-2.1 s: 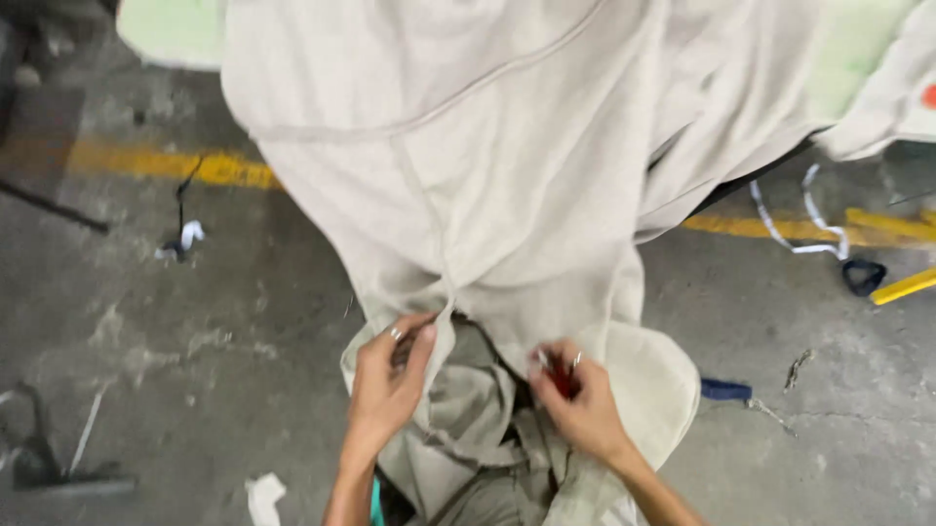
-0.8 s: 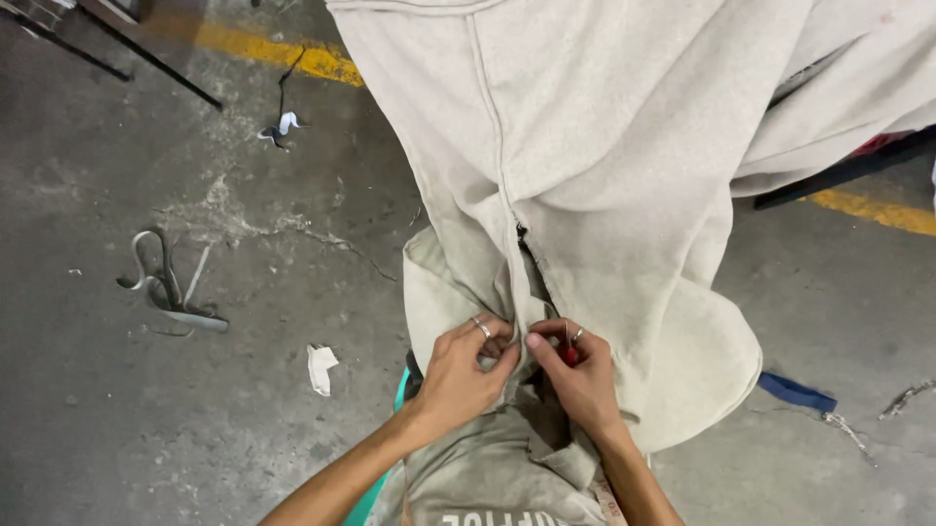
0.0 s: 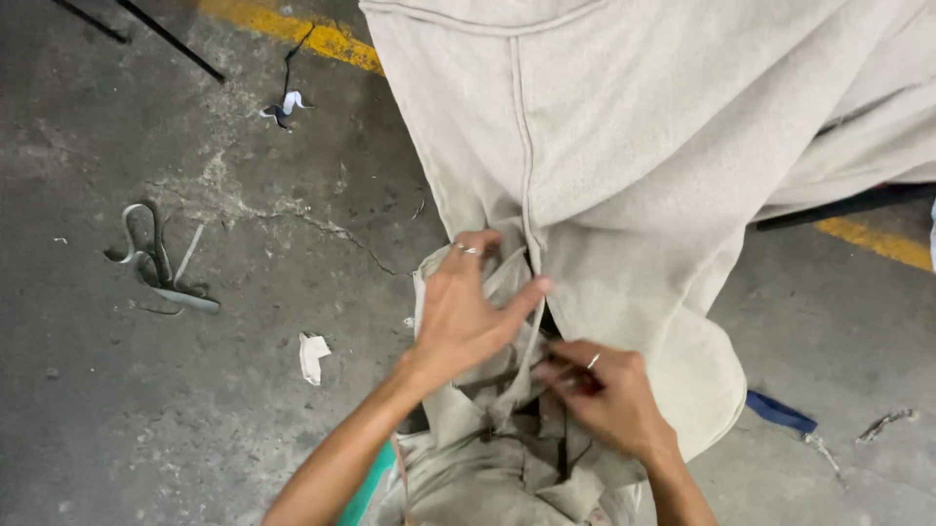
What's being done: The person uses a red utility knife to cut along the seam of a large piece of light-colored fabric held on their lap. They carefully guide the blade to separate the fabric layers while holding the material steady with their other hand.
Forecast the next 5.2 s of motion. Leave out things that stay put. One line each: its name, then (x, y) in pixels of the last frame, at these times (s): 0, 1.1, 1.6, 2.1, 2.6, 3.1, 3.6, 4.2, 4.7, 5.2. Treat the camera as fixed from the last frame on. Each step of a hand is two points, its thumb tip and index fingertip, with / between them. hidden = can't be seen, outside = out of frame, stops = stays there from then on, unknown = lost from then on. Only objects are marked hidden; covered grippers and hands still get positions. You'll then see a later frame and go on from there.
large light beige fabric garment: (614, 131) (713, 180) (633, 148) (620, 137) (676, 172) (683, 173) (672, 177) (665, 179) (667, 182) (680, 186)
small red cutter: (579, 380) outside (637, 358) (586, 304) (648, 337) (627, 349) (614, 335) (601, 329) (638, 345) (663, 344)
left hand: (534, 286)/(500, 240) (399, 185)/(407, 150) (528, 291)/(529, 277) (519, 279)/(520, 271) (587, 322)/(592, 318) (589, 310)/(598, 308) (593, 308)/(601, 305) (591, 309)/(598, 307) (594, 307)/(598, 296) (606, 301)/(618, 295)
right hand: (539, 372)/(545, 350) outside (599, 341)/(611, 318) (550, 279)/(550, 268) (616, 322)/(628, 308) (611, 336)/(622, 321) (613, 323)/(615, 310) (611, 323)/(610, 308) (608, 311)/(611, 308) (633, 316)/(653, 308)

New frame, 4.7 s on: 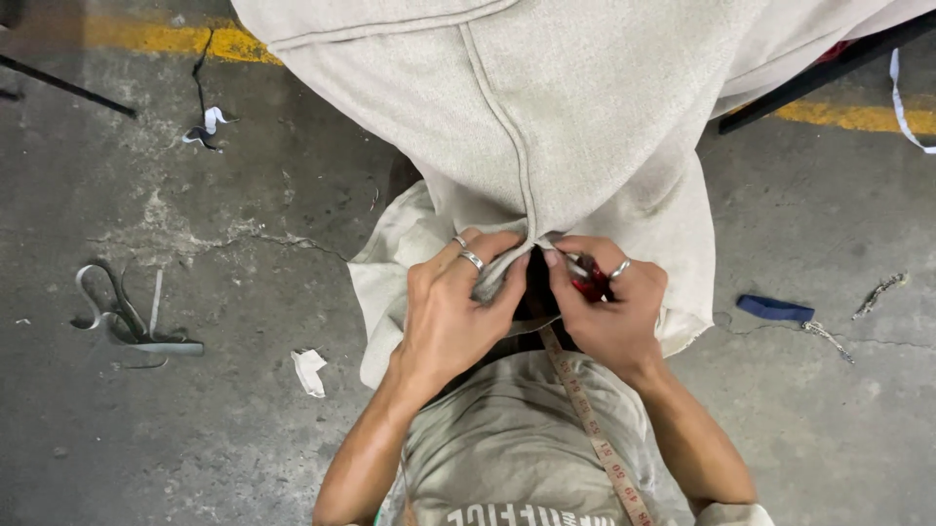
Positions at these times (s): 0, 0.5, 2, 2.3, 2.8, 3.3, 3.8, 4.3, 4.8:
large light beige fabric garment: (570, 95) (584, 95) (578, 96) (577, 100) (583, 95) (578, 94) (580, 96) (580, 91) (578, 77)
small red cutter: (586, 281) (611, 274) (585, 261) (608, 246) (569, 257) (564, 238) (564, 236) (590, 257) (590, 243)
left hand: (525, 253)/(526, 241) (535, 244)/(544, 235) (527, 238)/(535, 224) (536, 241)/(544, 237) (529, 232)/(536, 223) (533, 237)/(537, 228) (536, 239)/(544, 230) (523, 236)/(527, 224) (525, 228)/(529, 218)
right hand: (549, 252)/(550, 250) (575, 251)/(591, 239) (550, 241)/(552, 234) (583, 227)/(583, 221) (562, 246)/(563, 227) (566, 243)/(566, 227) (566, 241)/(565, 225) (545, 238)/(550, 227) (560, 233)/(577, 221)

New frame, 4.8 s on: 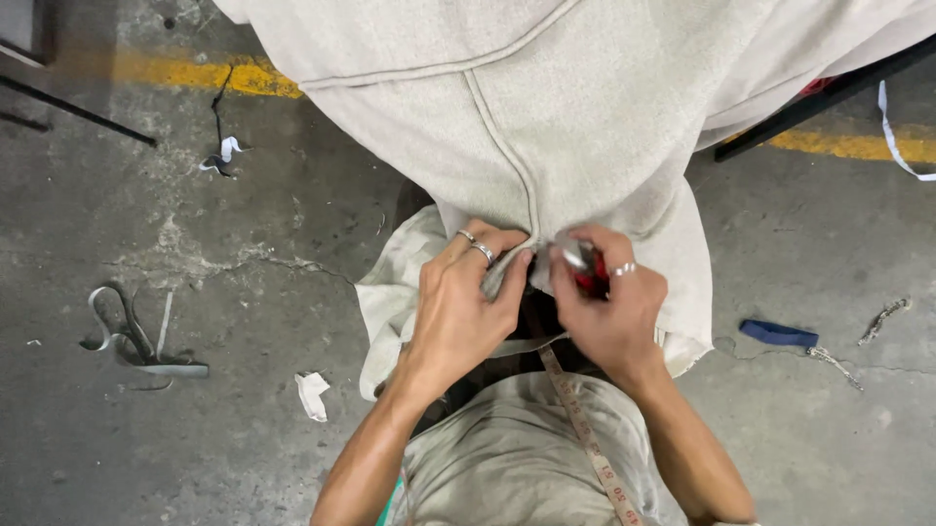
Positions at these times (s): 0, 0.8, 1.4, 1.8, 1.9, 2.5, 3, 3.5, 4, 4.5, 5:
small red cutter: (585, 267) (550, 258) (552, 261) (552, 262) (551, 262) (563, 273) (572, 281) (582, 305) (543, 266) (542, 263) (575, 276)
left hand: (523, 253)/(527, 244) (522, 259)/(526, 249) (523, 258)/(530, 250) (526, 259)/(529, 249) (526, 260)/(531, 250) (524, 261)/(528, 254) (519, 266)/(513, 255) (517, 257)/(521, 250) (514, 259)/(520, 251) (513, 258)/(520, 251) (509, 259)/(509, 252)
right hand: (557, 257)/(572, 246) (555, 262)/(553, 243) (560, 266)/(556, 250) (557, 272)/(556, 256) (555, 269)/(554, 254) (552, 270)/(551, 252) (539, 260)/(536, 258) (548, 286)/(557, 273) (547, 271)/(546, 253) (550, 270)/(550, 255) (539, 253)/(539, 251)

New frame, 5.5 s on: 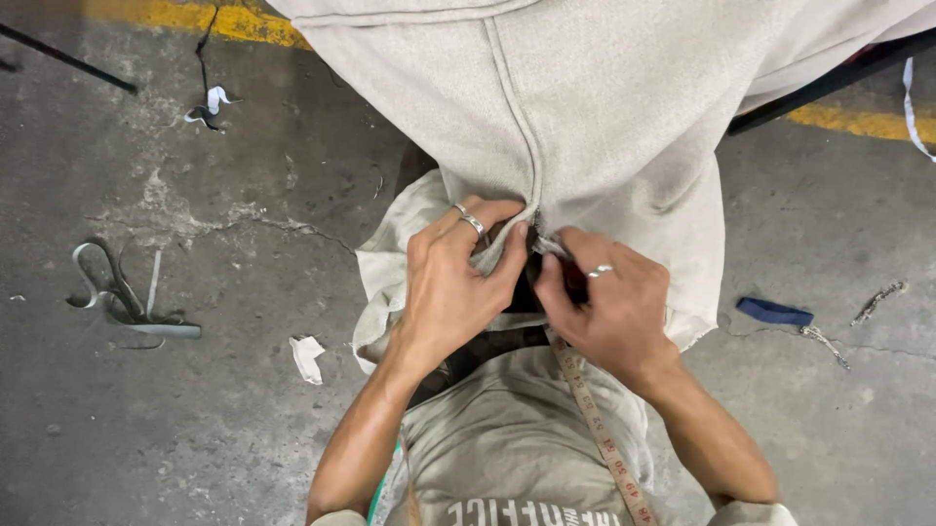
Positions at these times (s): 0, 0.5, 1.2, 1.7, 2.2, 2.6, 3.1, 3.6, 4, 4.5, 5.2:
large light beige fabric garment: (592, 85) (589, 86) (594, 87) (599, 90) (602, 80) (600, 81) (570, 84) (577, 57) (543, 89) (529, 29) outside
small red cutter: (570, 273) (555, 220) (589, 236) (606, 302) (550, 311) (586, 361) (754, 387) (701, 315) (688, 426) (533, 248) (627, 288)
left hand: (522, 222)/(523, 211) (528, 227)/(530, 225) (509, 230)/(509, 229) (491, 287)/(503, 263) (501, 292)/(507, 290) (397, 247)/(389, 212) (449, 314)/(445, 307) (413, 399)/(439, 389) (289, 454)/(313, 433) (457, 222)/(410, 174) (471, 237)/(455, 225)
right hand: (553, 252)/(561, 236) (558, 226)/(559, 210) (545, 212)/(552, 215) (561, 286)/(558, 270) (518, 303)/(524, 296) (547, 360)/(563, 297) (724, 356)/(733, 335) (708, 318)/(705, 284) (658, 428)/(668, 416) (496, 234)/(509, 213) (607, 263)/(594, 251)

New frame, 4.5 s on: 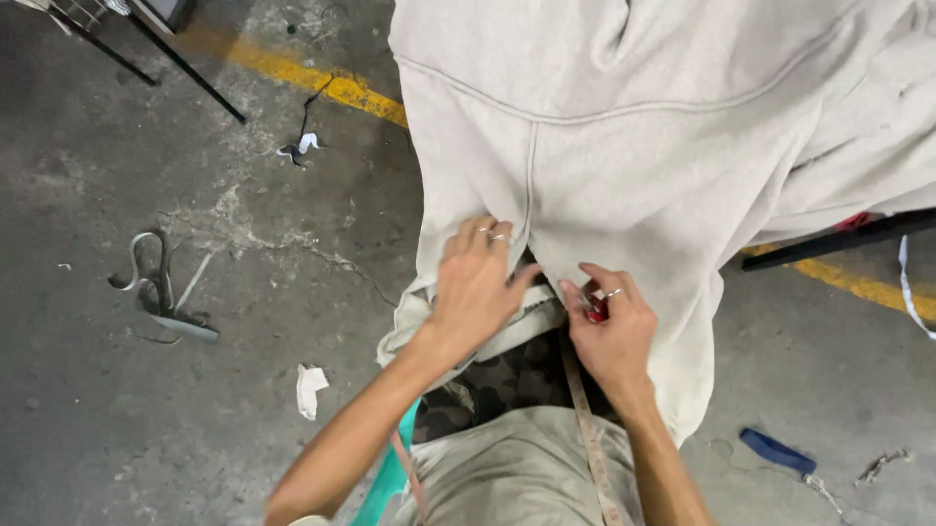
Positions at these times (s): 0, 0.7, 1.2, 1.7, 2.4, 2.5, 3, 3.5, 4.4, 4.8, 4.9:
large light beige fabric garment: (614, 146) (642, 120) (678, 119) (665, 153) (651, 182) (651, 183) (650, 185) (648, 186) (649, 185) (649, 192) (651, 196)
small red cutter: (594, 305) (672, 353) (687, 387) (648, 358) (606, 325) (606, 324) (607, 320) (607, 323) (639, 323) (654, 312) (660, 325)
left hand: (532, 273)/(506, 226) (552, 282)/(543, 269) (588, 324)/(579, 319) (594, 316)/(595, 315) (586, 316)/(589, 316) (588, 316)/(589, 316) (592, 317)/(594, 318) (588, 315)/(590, 310) (596, 294)/(596, 287) (606, 290)/(616, 284) (603, 295)/(617, 289)
right hand: (565, 288)/(580, 273) (656, 330)/(647, 317) (636, 356)/(645, 327) (627, 319)/(625, 310) (608, 327)/(611, 315) (611, 326)/(612, 315) (610, 323)/(611, 311) (611, 324)/(611, 312) (604, 297)/(605, 295) (632, 290)/(636, 292) (633, 304)/(648, 296)

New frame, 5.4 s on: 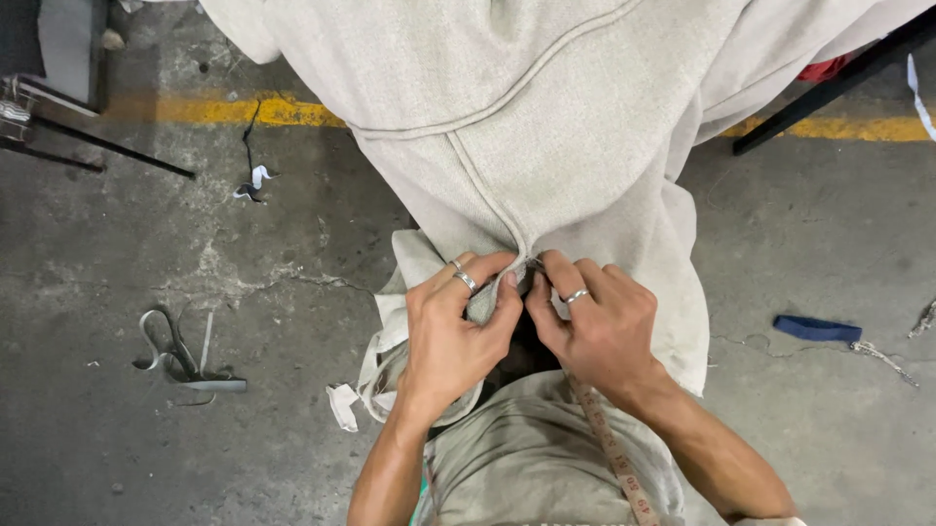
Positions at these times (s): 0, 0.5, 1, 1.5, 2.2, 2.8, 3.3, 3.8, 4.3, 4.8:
large light beige fabric garment: (546, 136) (547, 139) (543, 131) (546, 124) (538, 130) (528, 127) (533, 129) (530, 131) (525, 136) (525, 137)
small red cutter: (543, 270) (534, 266) (559, 272) (586, 291) (530, 255) (562, 278) (557, 270) (533, 268) (527, 252) (526, 255)
left hand: (508, 273)/(521, 265) (509, 276)/(521, 268) (514, 271)/(501, 254) (514, 255)/(512, 244) (502, 261)/(509, 253) (486, 256)/(492, 245) (498, 255)/(498, 251) (495, 250)/(497, 246) stops
right hand: (543, 276)/(543, 261) (539, 271)/(537, 257) (521, 257)/(518, 257) (542, 278)/(556, 257) (537, 260)/(533, 246) (564, 283)/(563, 269) (530, 249)/(522, 243) (535, 270)/(534, 258) (536, 259)/(534, 242) (541, 266)/(536, 250)

